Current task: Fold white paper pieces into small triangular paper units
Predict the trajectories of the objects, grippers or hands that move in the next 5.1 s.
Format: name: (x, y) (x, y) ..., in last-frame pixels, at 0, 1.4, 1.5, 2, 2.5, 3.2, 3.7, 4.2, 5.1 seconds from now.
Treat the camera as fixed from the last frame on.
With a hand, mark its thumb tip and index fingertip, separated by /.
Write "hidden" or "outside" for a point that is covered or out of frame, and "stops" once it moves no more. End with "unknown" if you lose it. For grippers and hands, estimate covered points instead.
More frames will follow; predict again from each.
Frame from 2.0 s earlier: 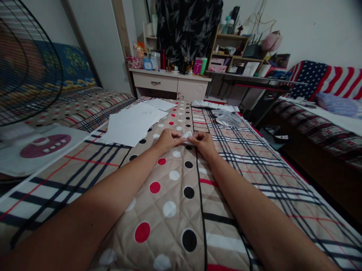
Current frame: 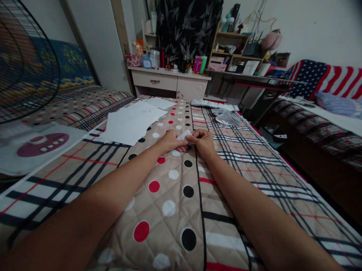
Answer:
left hand: (193, 144)/(188, 145) (187, 135)/(185, 136) (186, 136)/(185, 136) (184, 138)/(185, 139) (181, 132)/(179, 140) (182, 135)/(187, 134) (185, 134)/(185, 135) (184, 135)/(185, 137) (176, 131)/(178, 134)
right hand: (186, 136)/(194, 140) (189, 130)/(190, 138) (189, 131)/(190, 138) (190, 132)/(192, 138) (193, 131)/(195, 138) (194, 131)/(199, 139) (189, 133)/(189, 134) (187, 135)/(188, 137) (189, 134)/(190, 137)

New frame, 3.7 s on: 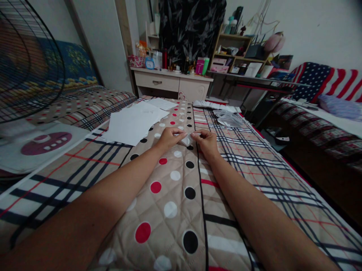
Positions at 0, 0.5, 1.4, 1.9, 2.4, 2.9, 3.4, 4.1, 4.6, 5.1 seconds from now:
small folded white paper: (188, 139) (186, 142) (185, 141) (185, 131) (183, 138) (184, 137) (184, 135) (192, 140) (192, 138) (188, 135)
left hand: (187, 135)/(187, 136) (186, 136)/(186, 138) (178, 132)/(180, 135) (185, 128)/(185, 130) (187, 130)/(187, 135) (187, 133)/(185, 132) (181, 133)/(184, 131) (183, 141)/(197, 131) (187, 145)/(190, 141) (191, 143)/(184, 141)
right hand: (191, 134)/(191, 135) (189, 136)/(190, 138) (191, 135)/(192, 138) (188, 137)/(187, 136) (186, 135)/(186, 141) (187, 135)/(186, 139) (186, 136)/(184, 137) (194, 137)/(196, 142) (194, 135)/(196, 142) (190, 132)/(192, 139)

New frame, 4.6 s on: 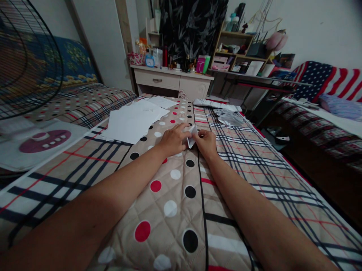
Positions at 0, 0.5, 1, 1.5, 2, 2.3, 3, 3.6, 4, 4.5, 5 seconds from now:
small folded white paper: (192, 136) (189, 133) (185, 133) (188, 134) (189, 134) (183, 135) (184, 132) (181, 134) (181, 133) (188, 132) (189, 133)
left hand: (187, 144)/(191, 140) (191, 142)/(184, 139) (191, 142)/(189, 127) (187, 132)/(189, 134) (189, 131)/(187, 131) (183, 130)/(181, 131) (184, 125)/(183, 130) (189, 129)/(184, 130) (178, 118)/(179, 129) (183, 129)/(185, 131) (188, 130)/(191, 129)
right hand: (194, 134)/(196, 141) (190, 130)/(192, 137) (188, 134)/(189, 138) (188, 134)/(189, 136) (195, 130)/(195, 133) (187, 135)/(190, 141) (185, 135)/(189, 142) (182, 139)/(188, 145) (185, 135)/(189, 142) (189, 133)/(190, 133) (190, 132)/(190, 132)

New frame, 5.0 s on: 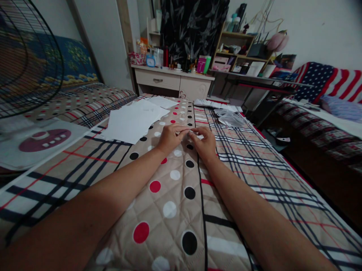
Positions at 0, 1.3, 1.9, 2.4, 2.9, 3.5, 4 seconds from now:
left hand: (188, 130)/(191, 129) (177, 135)/(182, 138) (178, 137)/(179, 134) (183, 140)/(182, 139) (184, 143)/(180, 139) (185, 143)/(186, 134) (187, 141)/(188, 136)
right hand: (190, 132)/(190, 132) (200, 135)/(194, 132) (197, 138)/(195, 137) (190, 141)/(193, 140) (192, 138)/(193, 137) (189, 141)/(199, 141) (189, 141)/(198, 141)

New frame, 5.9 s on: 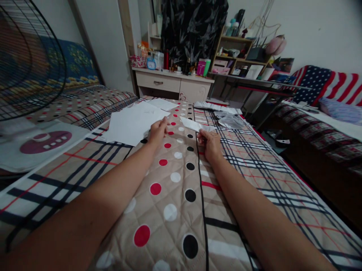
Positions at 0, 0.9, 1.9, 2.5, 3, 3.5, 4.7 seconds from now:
small folded white paper: (196, 126) (188, 130) (187, 131) (185, 136) (186, 139) (190, 140) (230, 124)
right hand: (200, 130)/(198, 137) (193, 133)/(194, 142) (191, 136)/(190, 132) (191, 136)/(188, 141) (195, 141)/(192, 138) (201, 139)/(200, 137) (239, 127)/(239, 127)

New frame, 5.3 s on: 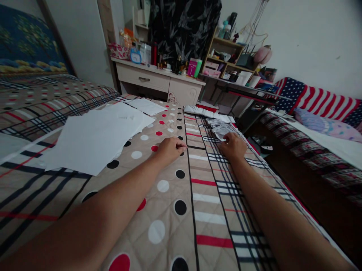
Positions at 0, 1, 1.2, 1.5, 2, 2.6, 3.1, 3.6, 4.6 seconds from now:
flat white paper sheet: (99, 135) (99, 135) (99, 135) (108, 124) (112, 127) (112, 134) (111, 131) (118, 127) (178, 127)
left hand: (185, 147)/(187, 148) (116, 149)/(121, 145) (114, 143)/(108, 126) (126, 141)/(111, 126) (128, 142)/(118, 133) (112, 135)/(110, 136) (108, 141)/(107, 142) (108, 142)/(109, 143) (142, 131)/(146, 124)
right hand: (226, 141)/(224, 139) (191, 149)/(190, 146) (191, 149)/(190, 146) (191, 149)/(190, 146) (191, 149)/(190, 146) (191, 149)/(190, 146) (191, 149)/(190, 146) (191, 149)/(190, 146) (190, 149)/(197, 135)

